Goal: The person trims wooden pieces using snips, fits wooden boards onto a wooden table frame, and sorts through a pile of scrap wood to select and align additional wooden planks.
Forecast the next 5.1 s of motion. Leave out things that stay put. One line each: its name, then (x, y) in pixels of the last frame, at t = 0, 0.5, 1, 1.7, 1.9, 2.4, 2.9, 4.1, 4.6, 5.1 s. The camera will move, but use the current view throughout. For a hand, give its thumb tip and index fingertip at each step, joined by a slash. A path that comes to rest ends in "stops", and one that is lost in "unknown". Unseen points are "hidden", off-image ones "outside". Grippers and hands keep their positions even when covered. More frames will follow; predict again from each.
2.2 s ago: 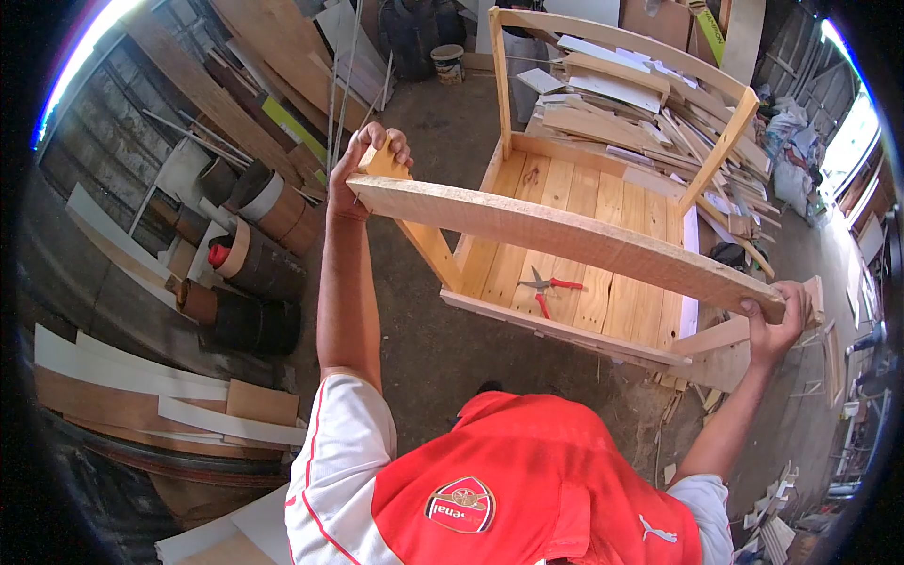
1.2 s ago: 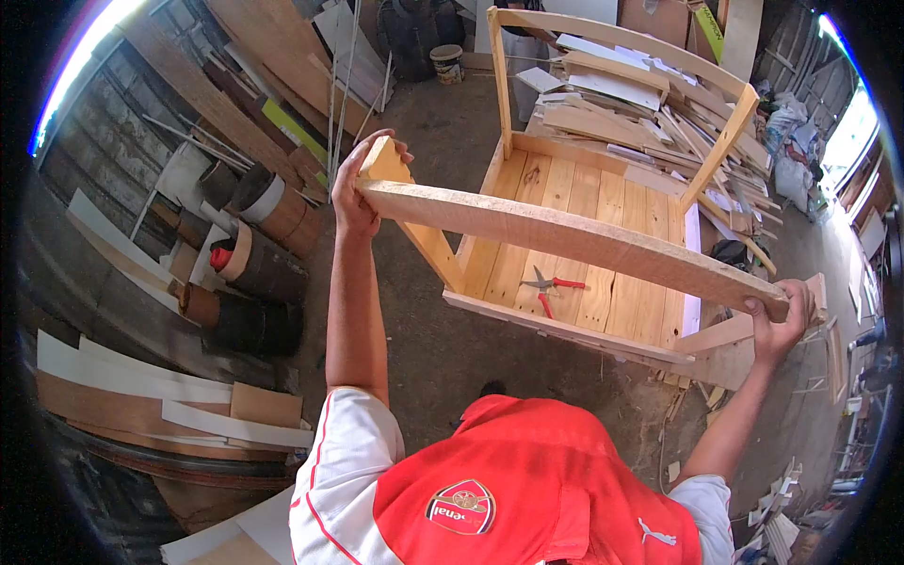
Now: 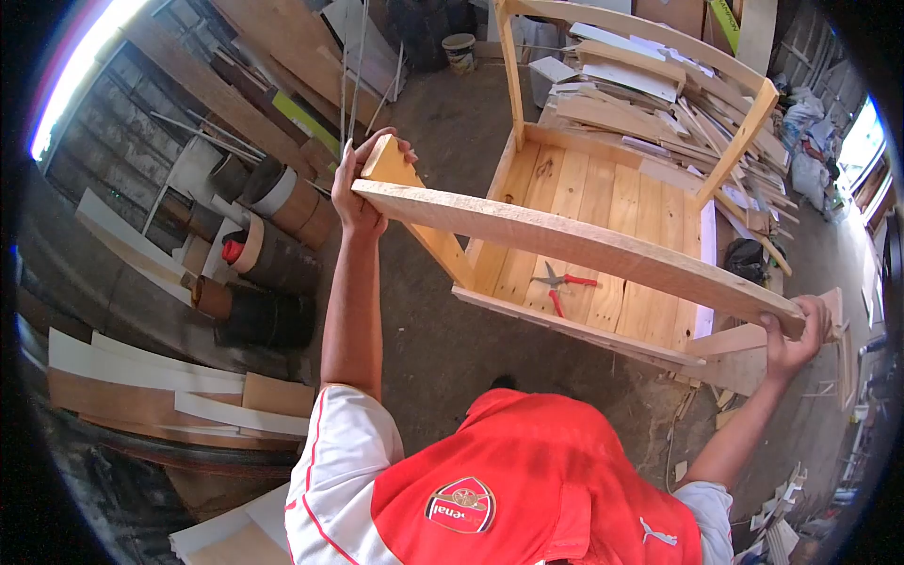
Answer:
long rough wooden rail: (588, 246) (588, 245) (629, 259) (757, 307) (759, 306) (759, 305) (752, 299) (769, 318) (773, 319) (780, 323)
left hand: (347, 150)/(393, 130) (346, 148)/(392, 131) (350, 158)/(346, 114) (736, 317)/(757, 275) (736, 315)/(753, 276) (738, 314)/(750, 276) (737, 309)/(752, 277) (722, 301)/(744, 274) stops
right hand: (764, 311)/(796, 302) (764, 312)/(796, 302) (761, 313)/(797, 303) (829, 374)/(845, 363) (844, 342)/(840, 315) (789, 343)/(838, 298) (818, 366)/(844, 285) (848, 297)/(827, 291) (847, 289)/(829, 295) (854, 294)/(836, 299)

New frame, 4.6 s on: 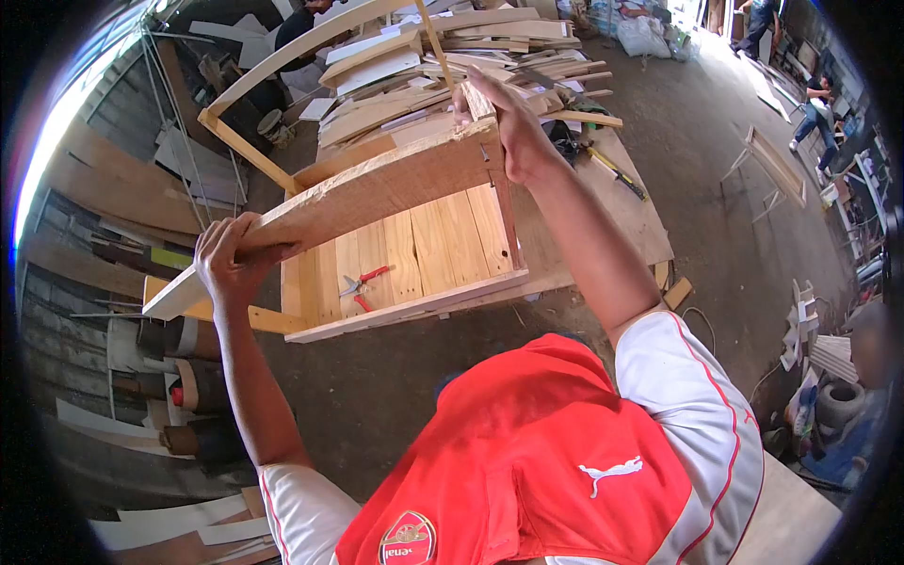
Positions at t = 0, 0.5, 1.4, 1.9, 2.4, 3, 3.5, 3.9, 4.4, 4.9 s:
long rough wooden rail: (311, 218) (305, 222) (305, 220) (305, 224) (306, 227) (313, 236) (315, 242) (287, 256) (268, 264) (230, 275)
left hand: (287, 243)/(255, 215) (287, 244)/(255, 214) (286, 247)/(255, 215) (287, 244)/(257, 215) (289, 245)/(257, 215) (296, 242)/(262, 210) (302, 240)/(265, 206) (435, 183)/(393, 138) (438, 177)/(398, 148) (490, 146)/(513, 60)
right hand: (474, 68)/(461, 102) (479, 61)/(457, 97) (479, 69)/(443, 105) (486, 95)/(455, 95) (484, 94)/(472, 108) (492, 95)/(469, 99) (499, 94)/(473, 101) (495, 92)/(470, 99) (476, 199)/(475, 90) (471, 186)/(471, 105)

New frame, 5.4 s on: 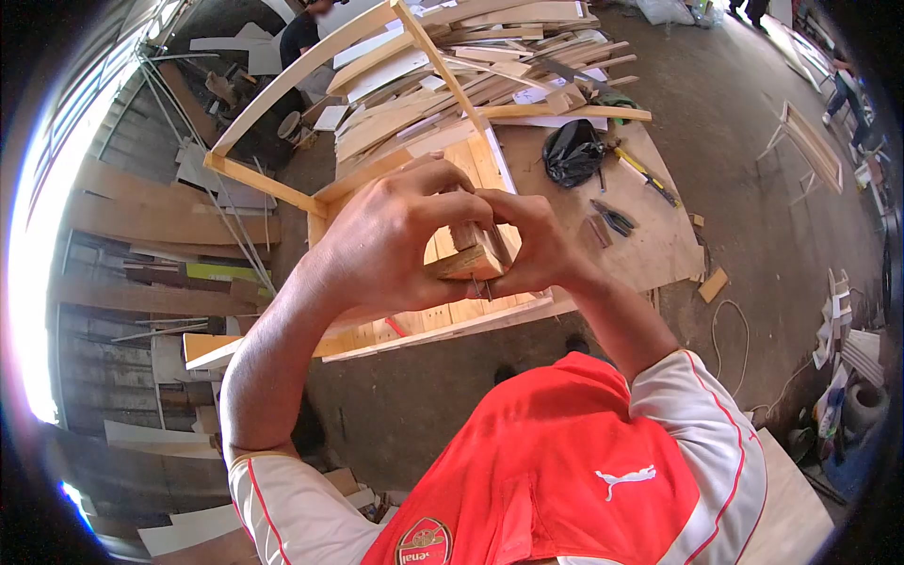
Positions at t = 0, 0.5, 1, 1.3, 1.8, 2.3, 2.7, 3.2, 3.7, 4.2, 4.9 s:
left hand: (467, 283)/(481, 226) (468, 282)/(483, 229) (468, 283)/(482, 230) (461, 289)/(485, 186) (397, 328)/(339, 260) (358, 467)/(340, 459) (320, 482)/(317, 474) (262, 429)/(262, 421) (235, 391)/(242, 387) (230, 347)/(237, 345) (283, 279)/(293, 276)
right hand: (470, 292)/(457, 203) (470, 292)/(460, 205) (473, 292)/(467, 218) (465, 300)/(458, 205) (495, 318)/(533, 249) (351, 460)/(341, 452) (291, 477)/(280, 468) (237, 423)/(229, 416) (222, 384)/(218, 377) (220, 347)/(218, 340) (290, 279)/(302, 276)

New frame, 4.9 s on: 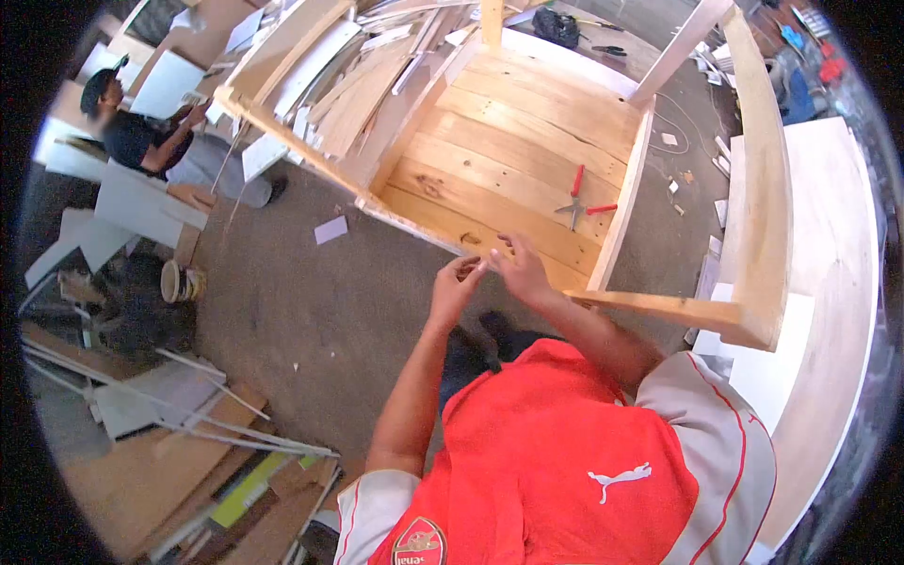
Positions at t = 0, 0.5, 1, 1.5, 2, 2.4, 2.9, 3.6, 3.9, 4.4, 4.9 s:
red-handled snips: (579, 206) (579, 206) (559, 184) (406, 223) (270, 232) (238, 198) (235, 132) (252, 114) stops
narrow white board: hidden hidden hidden hidden hidden hidden hidden hidden hidden (372, 64) (302, 118)
left hand: (483, 266)/(478, 259) (454, 234)/(451, 231) (457, 216)/(453, 218) (389, 238)/(395, 202) (265, 247)/(263, 214) (225, 192)/(239, 192) (220, 122)/(215, 123) (241, 116)/(250, 120) (240, 112)/(247, 116) (253, 115)/(257, 118) (279, 149)/(289, 150)
right hand: (493, 254)/(502, 236) (557, 197)/(587, 195) (547, 181)/(559, 183) (391, 238)/(398, 226) (246, 253)/(250, 205) (219, 208)/(224, 171) (239, 131)/(241, 136) (244, 125)/(246, 118) (260, 144)/(265, 143) (326, 106)/(346, 99) (298, 146)/(291, 153)

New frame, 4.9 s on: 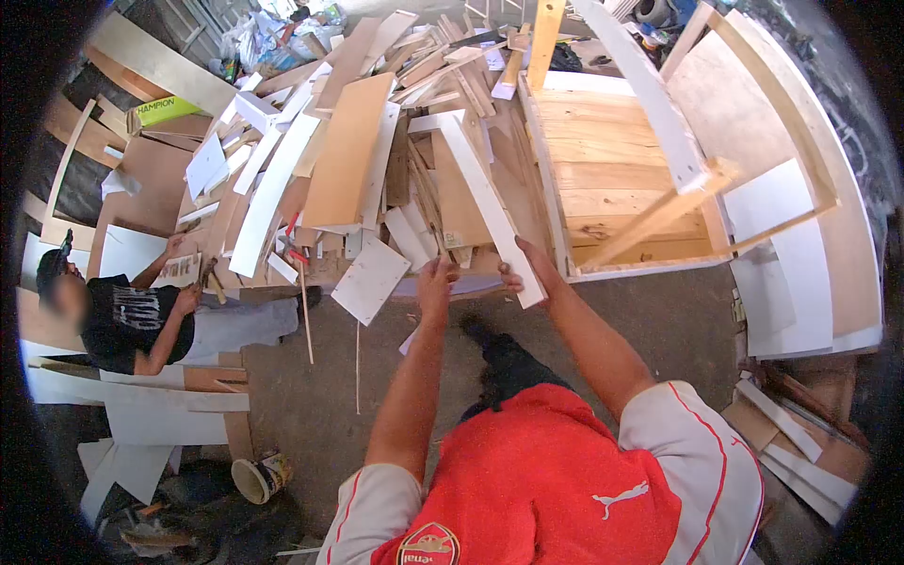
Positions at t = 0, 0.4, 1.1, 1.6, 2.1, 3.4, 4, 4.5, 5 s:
narrow white board: (489, 205) (544, 249) (693, 332) (773, 255) (783, 211) (776, 208) (797, 254) (814, 253) (801, 226)
left hand: (444, 259)/(444, 257) (558, 261)/(557, 255) (664, 319)/(653, 311) (744, 261)/(728, 246) (745, 217)/(726, 199) (740, 233)/(713, 206) (769, 254)/(762, 237) (826, 258)/(825, 252) (815, 229)/(808, 219)
right hand: (516, 236)/(493, 251) (586, 304)/(562, 310) (725, 347)/(725, 340) (813, 269)/(817, 255) (823, 222)/(827, 211) (820, 219)/(823, 208) (826, 255)/(825, 247) (825, 245)/(818, 239) (806, 212)/(799, 204)

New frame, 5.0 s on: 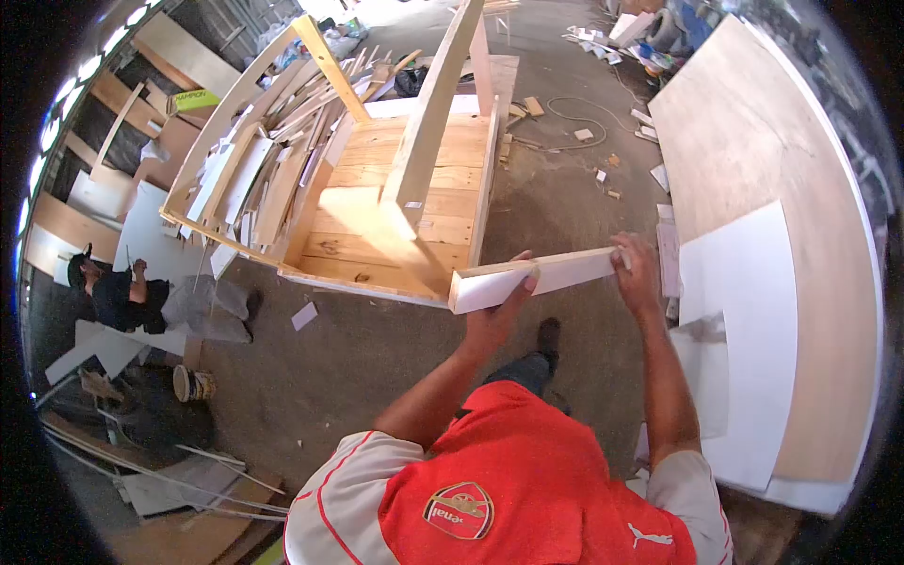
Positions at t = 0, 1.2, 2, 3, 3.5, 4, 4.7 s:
narrow white board: (548, 274) (575, 66) (472, 70) (445, 77) stops
yellow pine slat: hidden (405, 47) (405, 47) (383, 58) (392, 37) (418, 25) (445, 11)
left hand: (531, 280)/(525, 259) (556, 61)/(554, 70) (464, 70)/(464, 79) (443, 69)/(443, 78) (437, 54)/(435, 62) (458, 34)/(457, 39) (461, 35)/(461, 38)
right hand: (612, 253)/(617, 239) (592, 63)/(582, 50) (485, 64)/(476, 60) (415, 56)/(408, 55) (431, 47)/(431, 50) (473, 43)/(463, 41) (488, 27)/(478, 28)

